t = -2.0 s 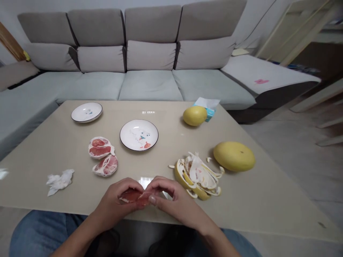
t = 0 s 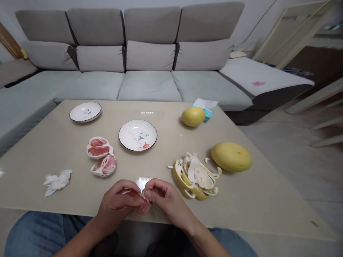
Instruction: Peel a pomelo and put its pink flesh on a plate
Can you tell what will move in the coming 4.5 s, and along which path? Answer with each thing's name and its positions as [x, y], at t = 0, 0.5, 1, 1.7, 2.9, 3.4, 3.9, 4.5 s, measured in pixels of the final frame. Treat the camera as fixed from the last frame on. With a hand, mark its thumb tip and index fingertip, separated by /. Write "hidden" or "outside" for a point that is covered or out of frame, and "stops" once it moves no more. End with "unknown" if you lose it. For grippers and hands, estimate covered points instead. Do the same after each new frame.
pink pomelo segment: [139, 202] [140, 204] [139, 201] [134, 193] [135, 206] [134, 193] [137, 212] [136, 200]
left hand: [138, 203]/[143, 204] [141, 207]/[143, 204] [143, 204]/[146, 195] [134, 193]/[135, 187] [139, 206]/[138, 201] [142, 205]/[137, 189] [141, 215]/[142, 211] [141, 212]/[139, 188]
right hand: [143, 192]/[145, 195] [148, 182]/[144, 179] [143, 189]/[144, 185] [141, 196]/[138, 188] [142, 199]/[143, 206] [141, 199]/[140, 194] [146, 200]/[141, 203] [146, 199]/[143, 202]

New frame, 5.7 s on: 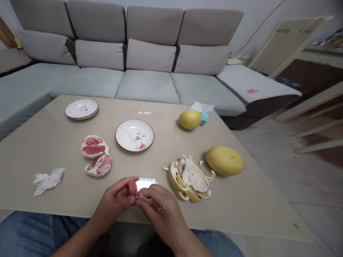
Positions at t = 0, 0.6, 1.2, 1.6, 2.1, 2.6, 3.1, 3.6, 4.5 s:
pink pomelo segment: [132, 189] [134, 191] [133, 189] [134, 187] [131, 184] [132, 188] [124, 180] [127, 179] [134, 183]
thin pomelo membrane: hidden hidden hidden hidden hidden hidden [151, 187] [147, 184] [197, 178]
left hand: [136, 197]/[139, 180] [139, 201]/[141, 181] [137, 199]/[138, 176] [138, 195]/[138, 176] [134, 190]/[134, 172] [138, 198]/[135, 176] [130, 187]/[128, 169] [129, 185]/[130, 169] [138, 191]/[136, 175]
right hand: [137, 199]/[137, 201] [144, 203]/[144, 209] [141, 196]/[138, 199] [146, 195]/[140, 199] [138, 195]/[137, 196] [142, 196]/[141, 203] [147, 187]/[145, 192] [147, 188]/[142, 173] [199, 169]/[198, 173]

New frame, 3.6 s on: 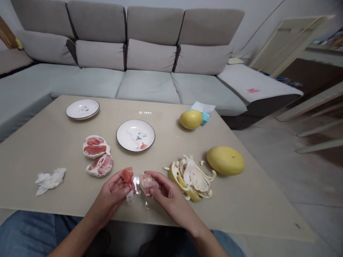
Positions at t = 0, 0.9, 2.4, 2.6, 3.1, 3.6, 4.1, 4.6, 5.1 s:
pink pomelo segment: [128, 178] [135, 183] [135, 193] [135, 193] [137, 194] [139, 193] [144, 191] [146, 192] [134, 190]
thin pomelo membrane: [148, 183] [197, 177] [194, 178] stops
left hand: [130, 185]/[131, 169] [140, 190]/[138, 175] [144, 198]/[143, 190] [141, 195]/[142, 190] [140, 196]/[143, 191] [139, 194]/[144, 191] [140, 190]/[148, 189] [142, 193]/[148, 192] [142, 195]/[140, 188]
right hand: [148, 188]/[143, 173] [200, 169]/[199, 173] [145, 194]/[144, 189] [151, 192]/[147, 189] [153, 194]/[146, 197] [158, 186]/[154, 188] [150, 192]/[145, 193] [156, 191]/[151, 194] [150, 190]/[148, 178]

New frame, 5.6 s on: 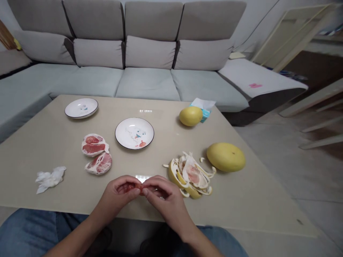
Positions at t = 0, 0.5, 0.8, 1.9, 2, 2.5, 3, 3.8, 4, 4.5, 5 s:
pink pomelo segment: [133, 188] [137, 185] [133, 181] [137, 186] [137, 186] [130, 187] [129, 185] [123, 183] [123, 183] [122, 184] [129, 182]
small piece of pink pomelo flesh: hidden hidden hidden hidden hidden [141, 185] [143, 184] [142, 148] stops
left hand: [141, 188]/[140, 185] [136, 183]/[138, 179] [132, 176]/[135, 178] [138, 182]/[140, 180] [138, 181]/[140, 180] [134, 182]/[135, 189] [132, 178]/[134, 185] [126, 181]/[129, 180] [126, 181]/[129, 180] [126, 183]/[128, 177] [135, 188]/[133, 176]
right hand: [143, 190]/[141, 188] [147, 181]/[143, 174] [159, 173]/[156, 176] [141, 186]/[142, 181] [143, 185]/[142, 181] [144, 185]/[141, 182] [145, 181]/[142, 178] [145, 144]/[146, 139] [145, 145]/[151, 137] [147, 158]/[149, 153] [135, 176]/[134, 176]

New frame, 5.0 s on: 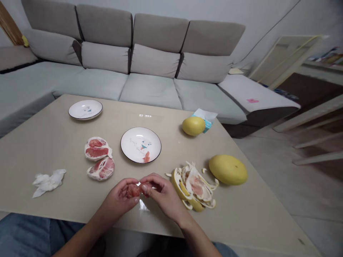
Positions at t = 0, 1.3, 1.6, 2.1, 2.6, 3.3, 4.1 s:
pink pomelo segment: [134, 191] [129, 187] [125, 185] [129, 187] [138, 187] [135, 197] [136, 196]
left hand: [140, 197]/[138, 184] [130, 188]/[130, 180] [129, 186]/[128, 181] [134, 189]/[131, 177] [138, 196]/[137, 177] [142, 203]/[135, 187] [141, 203]/[132, 188]
right hand: [142, 186]/[140, 184] [154, 155]/[150, 152] [155, 154]/[151, 155] [142, 189]/[141, 190] [144, 192]/[143, 194] [148, 202]/[147, 205] [146, 202]/[144, 206]

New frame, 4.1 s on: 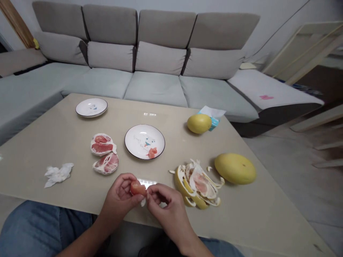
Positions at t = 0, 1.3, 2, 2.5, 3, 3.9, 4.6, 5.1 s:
left hand: [144, 196]/[135, 182] [144, 195]/[135, 183] [140, 185]/[136, 170] [141, 188]/[141, 176] [143, 194]/[146, 181] [145, 192]/[150, 187] [143, 197]/[148, 192] [142, 194]/[146, 190]
right hand: [148, 195]/[146, 199] [146, 192]/[148, 197] [151, 194]/[142, 187] [146, 192]/[143, 189] [151, 193]/[148, 197] [151, 191]/[150, 196] [154, 193]/[153, 198] [151, 195]/[146, 197]

